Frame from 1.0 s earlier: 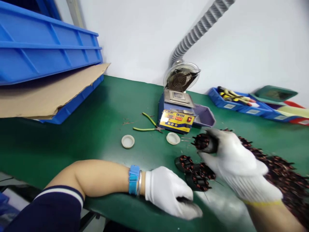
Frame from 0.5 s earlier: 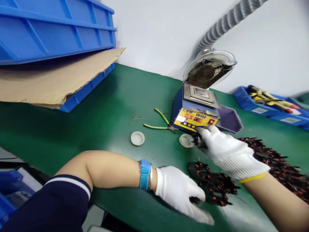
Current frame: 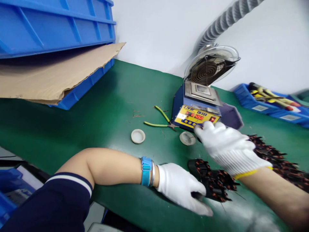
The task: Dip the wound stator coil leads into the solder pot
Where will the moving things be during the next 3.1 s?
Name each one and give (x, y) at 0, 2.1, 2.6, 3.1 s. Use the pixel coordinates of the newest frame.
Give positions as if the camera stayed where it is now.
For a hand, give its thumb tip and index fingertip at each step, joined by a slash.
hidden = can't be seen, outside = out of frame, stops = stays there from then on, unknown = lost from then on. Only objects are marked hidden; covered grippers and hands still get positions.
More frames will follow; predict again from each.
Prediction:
black copper-wound stator: (199, 134) (237, 165) (219, 168) (220, 168)
black copper-wound stator: (224, 180) (224, 180) (224, 189) (227, 208)
black copper-wound stator: (214, 191) (214, 191) (209, 196) (205, 197)
left hand: (218, 224)/(191, 201) (205, 217)/(195, 202) outside/(189, 210) outside/(187, 214)
right hand: (198, 129)/(206, 131) (231, 161)/(229, 155) (222, 168)/(219, 164) (228, 174)/(232, 177)

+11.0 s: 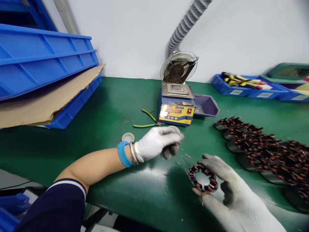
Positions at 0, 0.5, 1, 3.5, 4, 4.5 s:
black copper-wound stator: (203, 179) (194, 146) (188, 126) (185, 154) stops
black copper-wound stator: hidden hidden hidden (247, 163) (187, 176) (192, 204)
left hand: (185, 137)/(175, 147) (206, 218)/(184, 199) (205, 211)/(188, 198) (193, 211)/(190, 200) (216, 199)/(201, 185) (178, 138)/(179, 168)

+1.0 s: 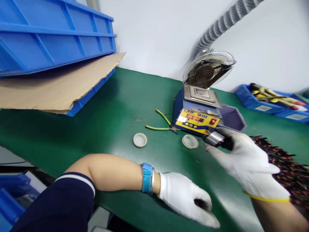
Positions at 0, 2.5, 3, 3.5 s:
black copper-wound stator: (215, 138) (208, 170) stops
black copper-wound stator: hidden (273, 190) (216, 199) outside
left hand: outside/(202, 217) outside/(203, 218) outside/(229, 212) (213, 154)/(206, 187)
right hand: (205, 142)/(213, 128) (269, 191)/(277, 180) unknown

